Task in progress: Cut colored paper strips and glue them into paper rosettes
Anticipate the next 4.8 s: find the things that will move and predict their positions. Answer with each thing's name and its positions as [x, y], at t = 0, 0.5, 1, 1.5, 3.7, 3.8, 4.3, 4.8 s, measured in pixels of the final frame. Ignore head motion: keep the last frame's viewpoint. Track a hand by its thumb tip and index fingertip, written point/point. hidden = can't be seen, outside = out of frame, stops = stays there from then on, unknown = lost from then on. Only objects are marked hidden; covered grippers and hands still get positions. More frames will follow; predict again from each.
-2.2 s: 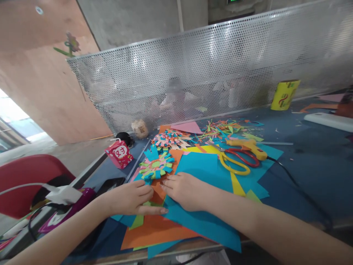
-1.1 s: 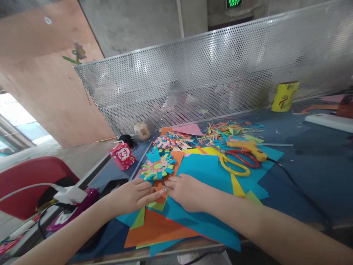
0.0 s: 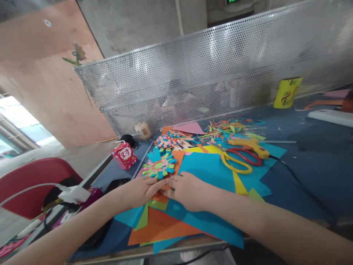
yellow hot glue gun: [252, 146] [252, 146] [252, 146] [252, 146] [247, 141] [249, 134] [204, 135] [201, 144]
left hand: [154, 187]/[167, 181] [148, 185]/[163, 175] [154, 202]/[171, 210] [159, 200]/[174, 201] [230, 218]/[230, 182] [194, 199]/[193, 168] [171, 176]/[171, 164] [172, 175]/[171, 168]
right hand: [174, 197]/[163, 192] [174, 199]/[161, 191] [172, 200]/[161, 191] [173, 199]/[167, 194] [240, 138]/[244, 141] [245, 134]/[249, 139] [209, 145]/[212, 136] [210, 152]/[211, 147]

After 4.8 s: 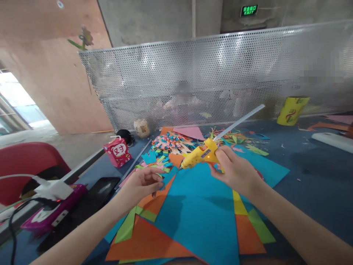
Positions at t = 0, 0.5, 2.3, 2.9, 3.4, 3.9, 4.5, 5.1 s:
yellow hot glue gun: [204, 152] [205, 152] [266, 163] stops
multicolored paper rosette with ribbon tails: [157, 163] [157, 163] [142, 173] [190, 160] [195, 170] [196, 168] [196, 169] [193, 167]
blue paper strip: [164, 175] [166, 176] [130, 140] [157, 141] [164, 160] [166, 163] [169, 160] [168, 159]
left hand: [167, 183]/[167, 173] [168, 185]/[167, 176] [124, 145]/[123, 139] [155, 144]/[149, 140] [171, 162]/[164, 154] [169, 164]/[164, 156] [168, 162]/[164, 153] [178, 168]/[173, 148]
right hand: [212, 162]/[213, 157] [214, 162]/[213, 158] [166, 174]/[163, 174] [202, 131]/[201, 133] [204, 139]/[203, 141] [205, 140]/[204, 140] [206, 140]/[205, 140] [208, 139]/[206, 141]

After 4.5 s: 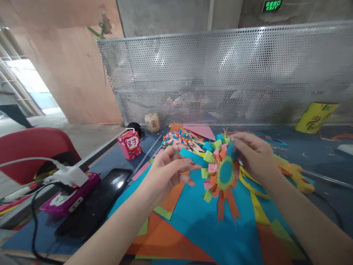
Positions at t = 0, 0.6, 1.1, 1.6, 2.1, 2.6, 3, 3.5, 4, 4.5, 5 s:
multicolored paper rosette with ribbon tails: [224, 170] [222, 168] [222, 166] [217, 164] [220, 153] [214, 159] [212, 159] [210, 160] [212, 158] [214, 152] [207, 158]
blue paper strip: [193, 158] [190, 156] [188, 155] [182, 148] [181, 158] [173, 164] [172, 163] [169, 164] [165, 162] [177, 155] hidden
left hand: [193, 159]/[186, 149] [204, 167]/[195, 145] [202, 166]/[192, 150] [194, 159]/[181, 137] [189, 166]/[189, 147] [193, 160]/[187, 155] [190, 159]/[187, 155] [189, 159]/[186, 155] [187, 157]/[182, 153] [173, 154]/[182, 150] [190, 162]/[188, 162]
right hand: [231, 140]/[229, 140] [235, 139]/[230, 141] [238, 141]/[234, 141] [224, 167]/[232, 134] [228, 178]/[230, 188] [214, 195]/[213, 192] [212, 195]/[209, 190] [211, 197]/[206, 192] [210, 191]/[206, 189] [217, 170]/[214, 176] [227, 154]/[220, 151]

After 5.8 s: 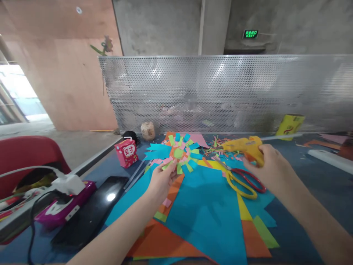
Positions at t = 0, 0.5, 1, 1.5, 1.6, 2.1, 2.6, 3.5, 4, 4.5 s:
yellow hot glue gun: [248, 146] [211, 159] [214, 160] [207, 159] [209, 158] [249, 157] [263, 166] [270, 171] stops
left hand: [179, 160]/[176, 163] [179, 161]/[176, 163] [177, 160]/[174, 163] [177, 160]/[175, 162] [176, 160]/[174, 162] [172, 158]/[169, 160] [171, 159]/[170, 160] [178, 160]/[177, 165] [179, 160]/[179, 161] [180, 161]/[179, 163]
right hand: [243, 155]/[254, 153] [217, 169]/[218, 165] [219, 172]/[219, 167] [216, 171]/[214, 165] [216, 171]/[215, 165] [248, 167]/[258, 167] [253, 159]/[264, 164] [184, 179]/[190, 190] [184, 175]/[191, 189] [185, 173]/[190, 190]

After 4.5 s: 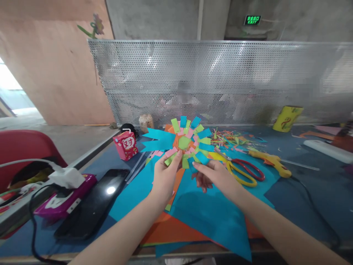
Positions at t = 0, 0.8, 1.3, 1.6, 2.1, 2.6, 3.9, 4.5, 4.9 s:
multicolored paper rosette with ribbon tails: [184, 143] [186, 148] [192, 148] [194, 155] [194, 159] [196, 160] [194, 158] [194, 157] [197, 150]
left hand: [183, 151]/[182, 153] [180, 152]/[179, 155] [171, 145]/[170, 173] [173, 137]/[174, 127] [176, 140]/[175, 137] [175, 140]/[175, 138] [179, 142]/[173, 130] [171, 137]/[165, 128] [166, 139]/[160, 129]
right hand: [189, 163]/[194, 179] [209, 156]/[224, 130] [210, 142]/[213, 145] [208, 146]/[213, 150] [207, 150]/[211, 151] [209, 151]/[212, 151] [208, 151]/[212, 152] [210, 148]/[213, 151] [214, 145]/[215, 146]

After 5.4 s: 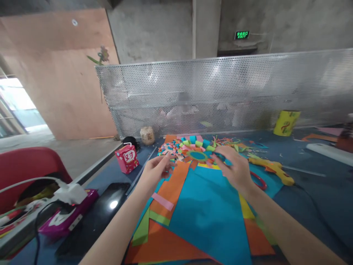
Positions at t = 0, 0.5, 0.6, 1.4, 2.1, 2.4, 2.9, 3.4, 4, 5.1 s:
multicolored paper rosette with ribbon tails: [197, 153] [194, 161] [195, 161] [190, 168] [188, 170] [189, 172] stops
left hand: [173, 152]/[176, 159] [177, 161]/[173, 168] [177, 162]/[172, 170] [169, 153]/[168, 143] [169, 151]/[167, 141] [174, 156]/[174, 154] [174, 154]/[174, 160] [171, 152]/[173, 160] [176, 155]/[170, 144] [175, 154]/[171, 146]
right hand: [215, 157]/[210, 154] [207, 175]/[198, 178] [208, 174]/[199, 178] [208, 162]/[209, 165] [204, 162]/[212, 167] [205, 162]/[210, 166] [203, 164]/[209, 169] [204, 163]/[209, 168] [204, 165]/[212, 169] [205, 163]/[209, 168]

